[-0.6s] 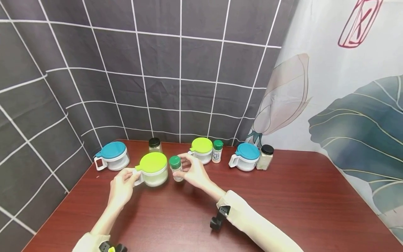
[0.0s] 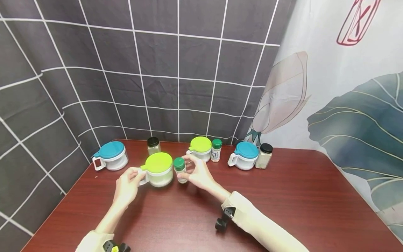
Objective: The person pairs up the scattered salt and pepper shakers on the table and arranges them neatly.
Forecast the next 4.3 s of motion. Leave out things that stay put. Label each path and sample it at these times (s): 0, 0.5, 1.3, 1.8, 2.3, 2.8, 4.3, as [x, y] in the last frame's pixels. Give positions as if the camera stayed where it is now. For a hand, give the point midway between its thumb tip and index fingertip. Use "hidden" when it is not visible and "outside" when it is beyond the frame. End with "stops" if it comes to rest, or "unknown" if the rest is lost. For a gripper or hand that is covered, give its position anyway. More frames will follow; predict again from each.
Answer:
white seasoning pot with lime lid: [159, 169] [164, 170] [174, 169] [178, 170] [182, 171] [187, 171] [198, 169]
small shaker with green cap: [180, 169] [185, 172] [195, 172] [199, 172] [205, 173] [211, 173] [219, 169]
left hand: [145, 172] [149, 173] [160, 171] [165, 171] [170, 172] [175, 172] [187, 170]
right hand: [181, 168] [186, 170] [195, 170] [199, 170] [206, 172] [211, 172] [220, 166]

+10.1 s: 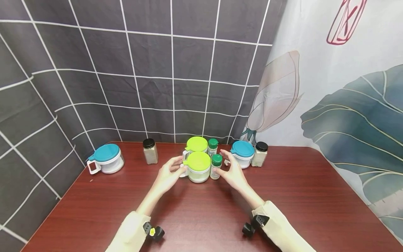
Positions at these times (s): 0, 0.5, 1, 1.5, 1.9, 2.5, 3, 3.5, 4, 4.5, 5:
left hand: [186, 163] [181, 160] [174, 157] [170, 157] [167, 156] [162, 156] [155, 157] [148, 156] [137, 158] [131, 158] [123, 158]
right hand: [220, 160] [219, 158] [214, 156] [204, 156] [197, 156] [188, 156] [178, 155] [173, 153] [170, 151] [166, 149] [163, 147]

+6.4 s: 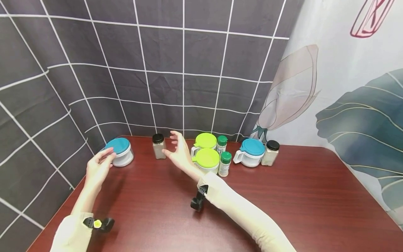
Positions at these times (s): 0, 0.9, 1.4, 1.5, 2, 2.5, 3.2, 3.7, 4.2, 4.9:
left hand: [113, 151] [107, 149] [101, 149] [100, 150] [103, 152] [103, 153] [105, 157] [107, 158] stops
right hand: [168, 141] [163, 140] [162, 140] [162, 140] [162, 141] [161, 142] [162, 144] [161, 147] stops

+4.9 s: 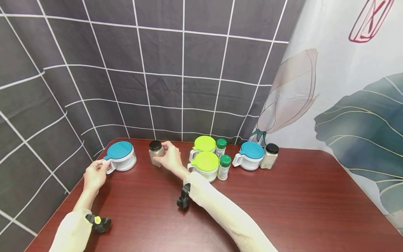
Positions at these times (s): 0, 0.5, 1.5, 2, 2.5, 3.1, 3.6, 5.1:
white seasoning pot with blue lid: [122, 156] [122, 157] [126, 157] [129, 159] [133, 162] [139, 165] [143, 168] [162, 174]
glass spice jar with black cap: [156, 153] [156, 153] [155, 156] [156, 158] [160, 160] [165, 164] [168, 168] [185, 177]
left hand: [107, 162] [109, 163] [111, 163] [114, 165] [117, 167] [123, 169] [127, 172] [147, 177]
right hand: [158, 151] [158, 152] [157, 154] [158, 156] [162, 159] [166, 163] [169, 168] [187, 176]

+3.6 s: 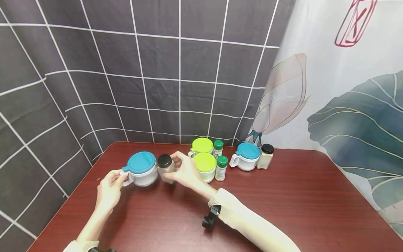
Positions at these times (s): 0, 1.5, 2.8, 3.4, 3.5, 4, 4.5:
white seasoning pot with blue lid: [142, 169] [161, 175] [180, 180] [187, 181] [188, 181] [196, 182] [205, 185]
glass spice jar with black cap: [166, 168] [183, 176] [205, 180] [217, 181] [218, 181] [224, 181] [231, 183]
left hand: [126, 173] [146, 178] [165, 180] [173, 182] [174, 182] [182, 183] [191, 185]
right hand: [168, 168] [185, 176] [208, 180] [220, 180] [221, 180] [228, 180] [234, 182]

